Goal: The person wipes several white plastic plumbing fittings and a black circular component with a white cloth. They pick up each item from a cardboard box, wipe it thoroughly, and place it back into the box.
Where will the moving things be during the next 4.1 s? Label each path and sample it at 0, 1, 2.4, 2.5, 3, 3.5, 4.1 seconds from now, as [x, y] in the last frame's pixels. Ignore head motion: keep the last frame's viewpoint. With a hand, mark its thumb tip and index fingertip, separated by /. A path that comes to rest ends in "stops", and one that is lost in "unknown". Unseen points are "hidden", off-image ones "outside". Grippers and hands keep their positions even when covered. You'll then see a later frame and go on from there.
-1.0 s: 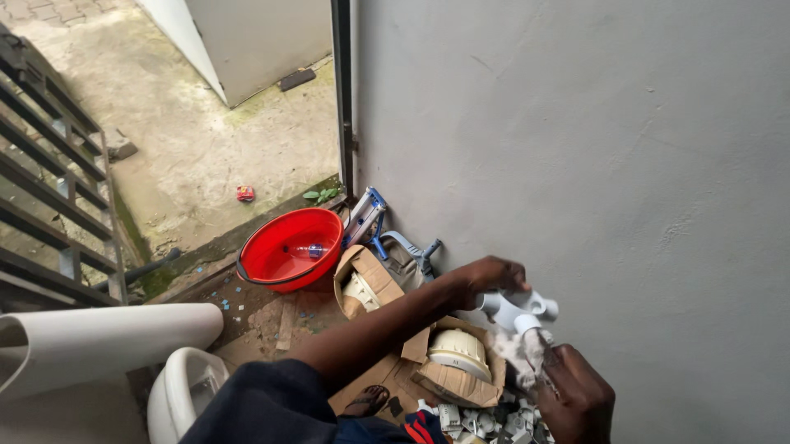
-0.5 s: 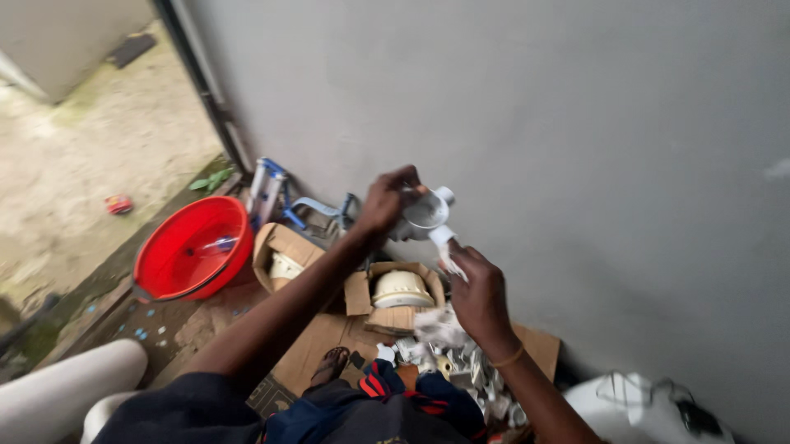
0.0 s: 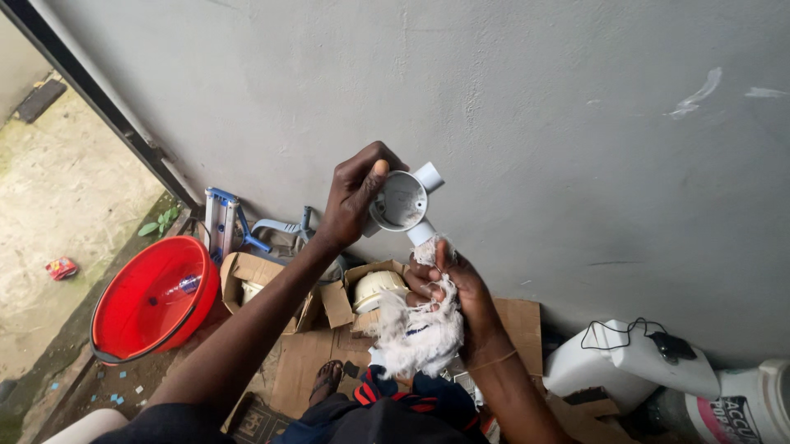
white three-way round plastic fitting: [400, 201] [440, 197] [449, 273] [456, 321] [465, 426] hidden hidden
white cloth: [418, 327] [429, 330] outside outside outside outside outside
left hand: [387, 168]/[398, 178] [448, 205]/[431, 153] [450, 252]/[450, 252] [464, 297]/[464, 302] [481, 423]/[481, 412] [550, 439]/[548, 426] [376, 368]/[378, 366]
right hand: [448, 241]/[433, 260] [467, 250]/[452, 252] outside outside outside outside outside

